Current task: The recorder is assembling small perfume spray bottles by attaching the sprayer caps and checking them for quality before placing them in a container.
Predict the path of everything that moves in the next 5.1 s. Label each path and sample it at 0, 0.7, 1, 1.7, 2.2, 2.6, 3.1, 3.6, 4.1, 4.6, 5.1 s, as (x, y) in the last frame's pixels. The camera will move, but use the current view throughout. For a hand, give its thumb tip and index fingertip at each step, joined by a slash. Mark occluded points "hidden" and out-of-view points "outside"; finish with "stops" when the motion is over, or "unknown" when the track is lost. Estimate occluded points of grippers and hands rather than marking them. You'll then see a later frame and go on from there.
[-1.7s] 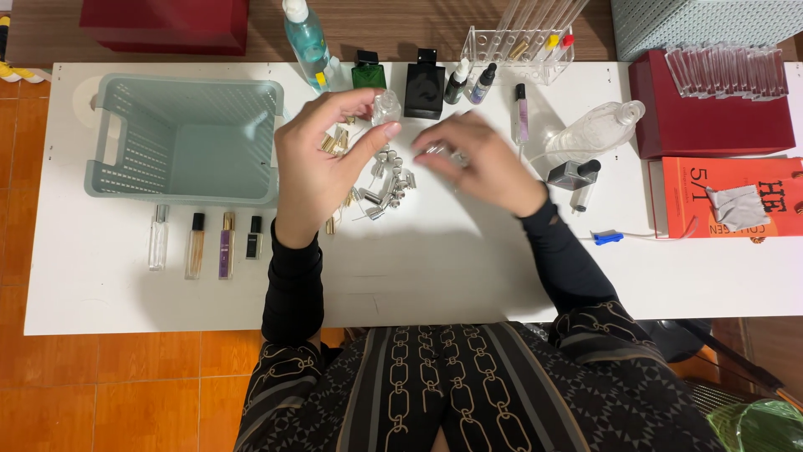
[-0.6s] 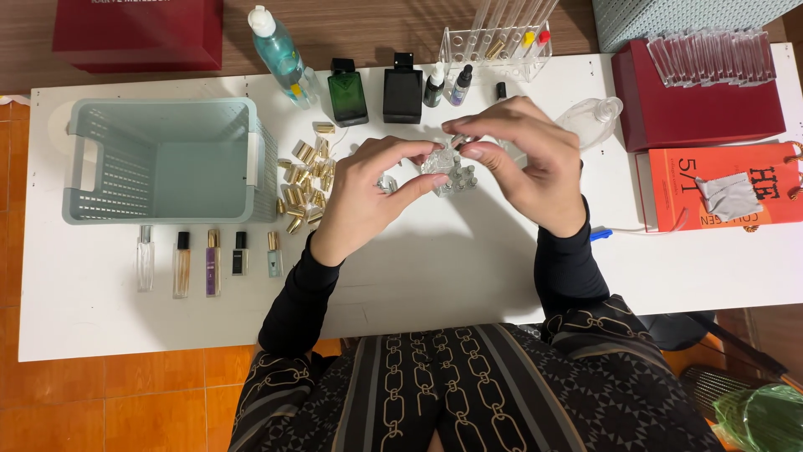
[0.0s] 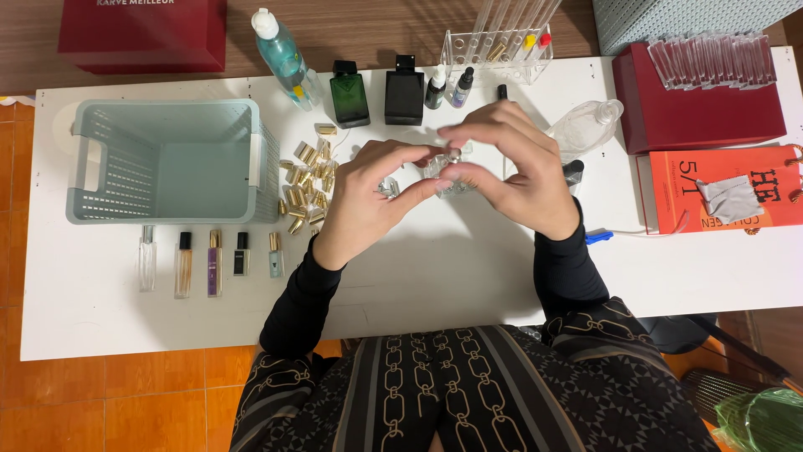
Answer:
small clear glass bottle: (438, 166) (440, 170) (442, 170) (443, 166) (493, 139) (473, 150) (460, 155) stops
silver sprayer cap with tube: (452, 153) (456, 161) (459, 161) (454, 155) (509, 127) (486, 145) (463, 153) (457, 156) stops
left hand: (444, 184)/(433, 150) (445, 189)/(434, 159) (447, 191)/(436, 161) (441, 182)/(429, 150) (433, 156)/(433, 128) (431, 181)/(424, 153) (432, 183)/(424, 156) (429, 183)/(422, 158) (442, 198)/(412, 155) stops
right hand: (444, 175)/(447, 135) (449, 182)/(456, 120) (448, 180)/(447, 129) (447, 177)/(443, 141) (502, 140)/(503, 125) (482, 154)/(482, 140) (470, 161)/(465, 143) (459, 194)/(461, 153) (467, 215)/(466, 151) (462, 220)/(464, 155) (459, 220)/(464, 155)

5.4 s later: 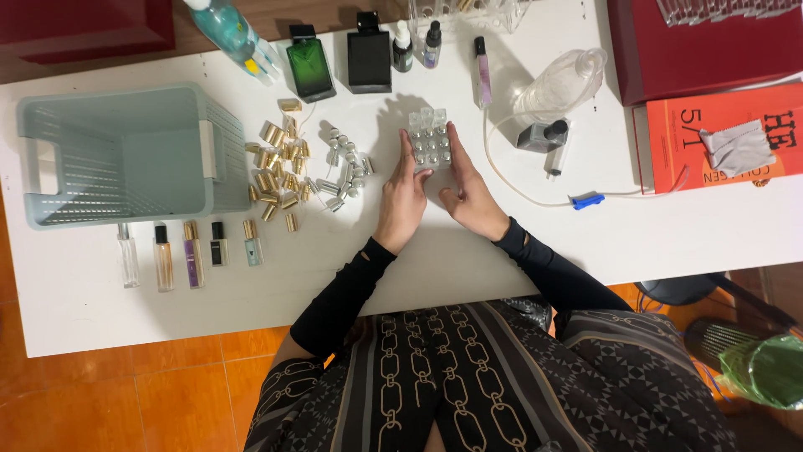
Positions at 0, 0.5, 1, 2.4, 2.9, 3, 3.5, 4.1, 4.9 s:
small clear glass bottle: (415, 118) (415, 118) (411, 119) (230, 100) (216, 102) (213, 102) (228, 98) (289, 104) (389, 142)
silver sprayer cap with tube: hidden hidden hidden hidden hidden hidden hidden (409, 53) (439, 93)
left hand: (426, 171)/(398, 130) (420, 159)/(375, 117) (410, 119)/(413, 105) (252, 96)/(241, 69) (254, 96)/(246, 89) (252, 98)/(236, 76) (260, 102)/(240, 57) (311, 109)/(294, 57) (408, 159)/(400, 116)
right hand: (451, 195)/(454, 123) (462, 185)/(464, 110) (473, 179)/(472, 116) (512, 165)/(504, 137) (362, 171)/(343, 162) (354, 171)/(338, 162) (343, 161)/(336, 157) (396, 80)/(399, 59) (435, 112)/(443, 70)

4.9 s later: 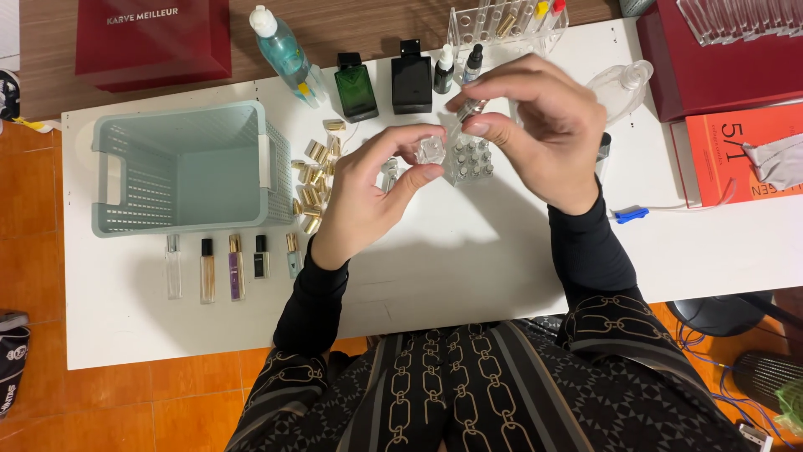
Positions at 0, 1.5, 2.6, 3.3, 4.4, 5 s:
small clear glass bottle: (429, 149) (422, 159) (416, 144) (409, 134) (421, 139) (423, 138)
silver sprayer cap with tube: (472, 110) (434, 148) (420, 135) (408, 124) (420, 132) (422, 134)
left hand: (441, 171)/(435, 132) (431, 174)/(423, 139) (419, 156)/(405, 133) (407, 138)/(413, 119) (411, 133)/(420, 126) (408, 135)/(419, 125)
right hand: (467, 127)/(476, 91) (424, 171)/(427, 103) (413, 156)/(415, 132) (522, 94)/(523, 56) (528, 86)/(514, 67) (503, 79)/(491, 63)

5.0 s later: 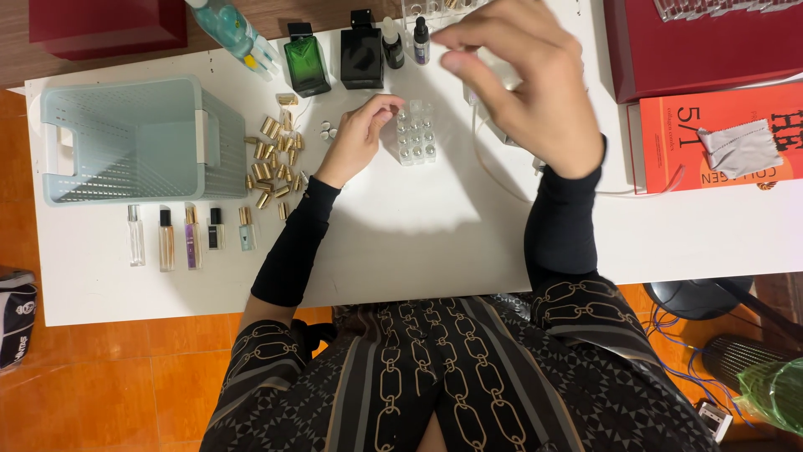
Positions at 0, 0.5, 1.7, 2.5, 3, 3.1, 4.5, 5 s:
small clear glass bottle: (414, 107) (424, 120) (338, 136) (278, 102) (276, 102) (273, 100) (278, 105) (330, 141)
left hand: (387, 114)/(398, 103) (309, 101)/(323, 84) (354, 154)/(334, 119) (291, 120)/(268, 88) (288, 118)/(260, 85) (285, 116)/(256, 85) (289, 126)/(258, 90) (336, 162)/(319, 122)
right hand: (464, 57)/(450, 39) (422, 123)/(431, 113) (347, 148)/(341, 124) (327, 137)/(328, 123) (330, 148)/(331, 134) (332, 147)/(333, 133) (323, 175)/(322, 152) (353, 117)/(356, 81)

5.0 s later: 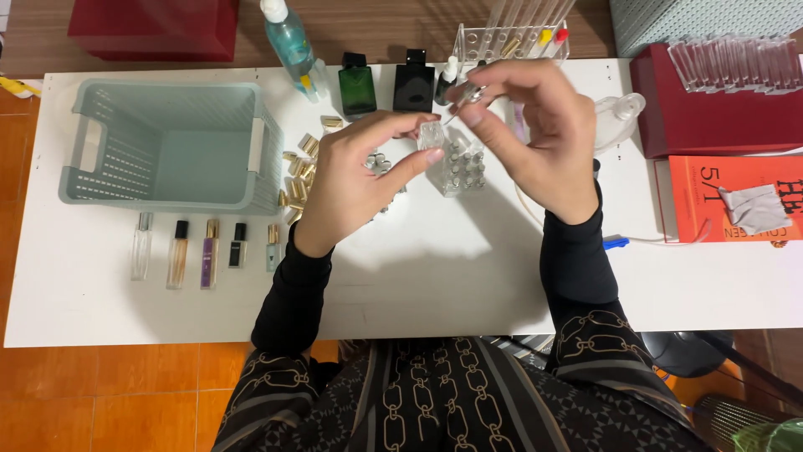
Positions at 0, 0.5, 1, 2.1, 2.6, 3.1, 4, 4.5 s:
small clear glass bottle: (430, 136) (439, 146) (437, 147) (422, 151) (423, 158) (444, 157) (447, 132) (469, 115)
silver sprayer cap with tube: (468, 95) (455, 108) (474, 103) (433, 141) (433, 146) (451, 148) (460, 120) (475, 102)
left hand: (436, 154)/(429, 116) (443, 167)/(438, 133) (441, 169)/(435, 132) (426, 171)/(414, 137) (433, 177)/(424, 143) (444, 179)/(435, 147) (451, 148)/(437, 117) (453, 192)/(446, 99)
right hand: (472, 113)/(485, 82) (458, 125)/(460, 86) (474, 124)/(482, 86) (430, 153)/(427, 123) (442, 161)/(434, 113) (451, 167)/(445, 106) (461, 133)/(458, 106) (473, 109)/(477, 91)

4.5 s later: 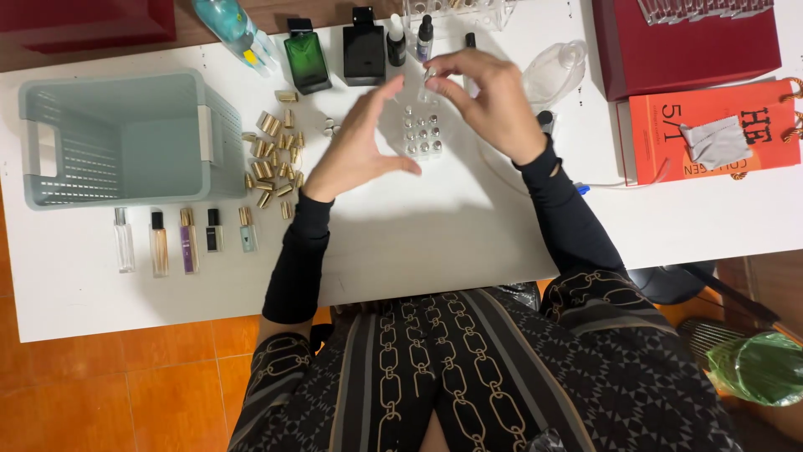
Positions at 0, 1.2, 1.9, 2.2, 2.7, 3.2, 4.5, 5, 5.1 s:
small clear glass bottle: (425, 90) (419, 111) (423, 111) (423, 111) hidden hidden hidden hidden hidden
small clear glass bottle: hidden hidden (438, 103) (440, 107) (411, 95) (299, 85) (335, 103) (394, 131) (394, 130)
silver sprayer cap with tube: (430, 75) (419, 103) (424, 107) (424, 107) hidden hidden hidden hidden hidden
silver sprayer cap with tube: hidden hidden hidden hidden hidden hidden (417, 83) (437, 79) (426, 87)
left hand: (421, 171)/(400, 75) (429, 165)/(406, 98) (430, 177)/(398, 88) (415, 173)/(371, 60) (414, 148)/(395, 80) (322, 104)/(290, 78) (356, 127)/(328, 84) (407, 153)/(393, 113) (408, 153)/(394, 114)
right hand: (429, 84)/(431, 63) (423, 111)/(421, 101) (446, 90)/(434, 77) (447, 117)/(438, 99) (420, 108)/(413, 61) (354, 112)/(350, 92) (413, 110)/(407, 83) (439, 97)/(446, 58) (429, 106)/(429, 67)

